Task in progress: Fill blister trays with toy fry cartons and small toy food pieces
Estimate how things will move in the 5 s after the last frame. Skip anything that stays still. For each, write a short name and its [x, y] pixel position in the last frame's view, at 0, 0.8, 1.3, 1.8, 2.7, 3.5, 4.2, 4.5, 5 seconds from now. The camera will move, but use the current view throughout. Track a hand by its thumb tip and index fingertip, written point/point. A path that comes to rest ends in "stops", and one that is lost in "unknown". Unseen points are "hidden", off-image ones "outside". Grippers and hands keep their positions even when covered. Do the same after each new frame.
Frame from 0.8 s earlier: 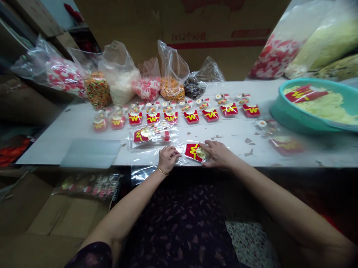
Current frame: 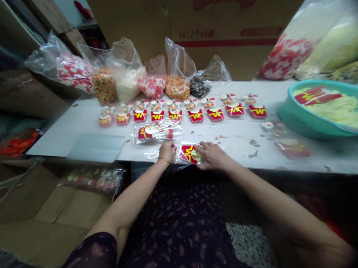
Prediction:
blister tray with red toy fry carton: [197, 154] [188, 158] [190, 157] [179, 157] [156, 126] stops
clear plastic sleeve: [157, 156] [169, 160] [177, 158] [179, 157] [156, 126] stops
blister tray with red toy fry carton: [286, 141] [286, 141] [286, 141] [286, 141] [286, 141] [286, 141] [291, 139] [269, 142] [235, 141]
clear plastic sleeve: hidden hidden hidden hidden [96, 145] [95, 147] [181, 152] [183, 151] [177, 151]
left hand: [175, 146]/[175, 148] [185, 155]/[187, 157] [197, 152]/[199, 154] [174, 137]/[176, 129] [118, 146]/[112, 140] [105, 142]/[105, 144] [202, 148]/[201, 149] [201, 151]/[201, 149] [193, 152]/[193, 154]
right hand: [199, 167]/[194, 147] [195, 169]/[185, 148] [203, 151]/[205, 155] [199, 155]/[197, 141] [178, 135]/[174, 119] [203, 151]/[199, 146] [276, 149]/[276, 143] [250, 146]/[246, 141] [247, 135]/[231, 126]

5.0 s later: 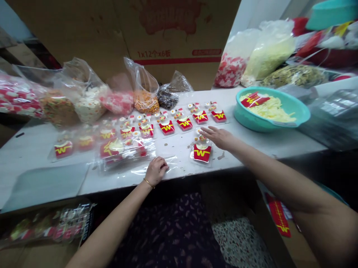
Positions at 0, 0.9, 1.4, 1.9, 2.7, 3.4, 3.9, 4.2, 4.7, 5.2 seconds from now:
blister tray with red toy fry carton: [202, 148] [196, 150] [197, 150] [198, 152] [189, 159] [184, 163] [182, 169] [181, 169] [181, 169] [176, 170]
clear plastic sleeve: [150, 169] [147, 171] [147, 171] [146, 170] [141, 179] [140, 177] [138, 180] [141, 177] [148, 177] [154, 176]
left hand: [167, 166]/[167, 168] [164, 167]/[164, 169] [164, 166]/[164, 169] [163, 165]/[162, 168] [164, 160]/[164, 162] [160, 161]/[160, 160] [159, 158]/[161, 160] [160, 161]/[166, 156] [163, 164]/[168, 163] [169, 168]/[170, 169]
right hand: [211, 140]/[197, 135] [189, 150]/[185, 137] [189, 152]/[185, 142] [194, 147]/[193, 134] [195, 171]/[188, 149] [192, 173]/[181, 154] [194, 178]/[180, 162] [193, 177]/[179, 162] [193, 175]/[178, 162] [187, 179]/[172, 160]

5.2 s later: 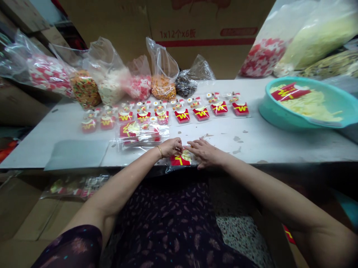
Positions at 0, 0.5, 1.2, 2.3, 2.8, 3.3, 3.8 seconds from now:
blister tray with red toy fry carton: [190, 157] [185, 158] [171, 155] [170, 157] [135, 120] [132, 134] [131, 150]
clear plastic sleeve: [167, 160] [175, 160] [172, 155] [170, 157] [135, 120] [132, 134] [131, 150]
stack of sleeved toy food trays: [142, 135] [142, 135] [142, 135] [142, 135] [142, 135] [139, 139] [140, 153]
left hand: [181, 155]/[182, 155] [188, 152]/[189, 153] [150, 161]/[151, 156] [146, 170]/[140, 169] [123, 150]/[129, 150] [125, 130]/[131, 132] [119, 145]/[125, 142]
right hand: [199, 167]/[186, 147] [202, 152]/[204, 154] [198, 146]/[196, 144] [169, 166]/[162, 145] [144, 133]/[130, 111] unknown

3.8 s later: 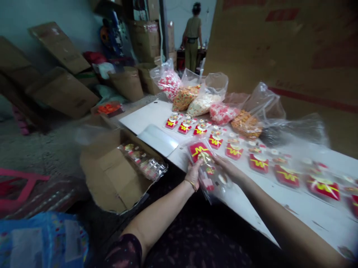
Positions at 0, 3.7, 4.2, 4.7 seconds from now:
stack of sleeved toy food trays: [208, 171] hidden [133, 149] [133, 149]
blister tray with red toy fry carton: [216, 138] [216, 138] [206, 142] [228, 175]
right hand: [213, 155]/[206, 154] [208, 151]/[208, 147] [203, 153]/[202, 154] [208, 178]/[206, 175]

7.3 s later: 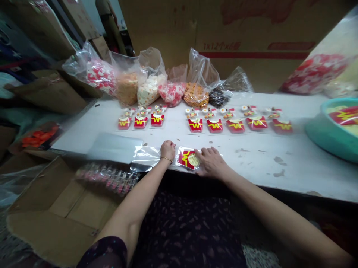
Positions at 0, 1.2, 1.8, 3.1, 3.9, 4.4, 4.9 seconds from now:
blister tray with red toy fry carton: [195, 159] [189, 163] [182, 158] [180, 132] stops
clear plastic sleeve: [152, 158] [166, 159] [180, 158] [182, 132] stops
blister tray with red toy fry carton: [195, 121] [195, 121] [195, 121] [208, 158] [215, 155] [212, 153] [209, 149]
clear plastic sleeve: hidden hidden hidden [116, 145] [157, 155] [167, 162] [166, 162]
left hand: [175, 145]/[176, 147] [185, 157]/[188, 159] [207, 155]/[209, 157] [153, 141]/[152, 131] [184, 155]/[184, 157] [188, 154]/[188, 156] [185, 153]/[184, 155]
right hand: [198, 172]/[196, 149] [192, 174]/[189, 152] [200, 158]/[202, 162] [212, 164]/[201, 146] [218, 165]/[218, 144] [210, 164]/[212, 143] [210, 159]/[213, 138]

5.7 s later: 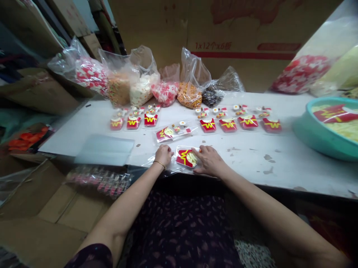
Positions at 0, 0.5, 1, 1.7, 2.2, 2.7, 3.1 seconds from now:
blister tray with red toy fry carton: [193, 159] [190, 163] [188, 165] [186, 167] [186, 164] [184, 163] [183, 163]
clear plastic sleeve: [154, 164] [153, 160] [156, 163] [155, 166] [160, 169] stops
left hand: [172, 152]/[171, 152] [166, 149]/[170, 147] [166, 155]/[168, 156] [169, 162]/[172, 162] [172, 160]/[174, 163] stops
right hand: [195, 171]/[193, 149] [196, 174]/[189, 153] [193, 176]/[185, 156] [195, 176]/[184, 158] [191, 173]/[182, 154] [181, 164]/[179, 155] [179, 163]/[177, 155]

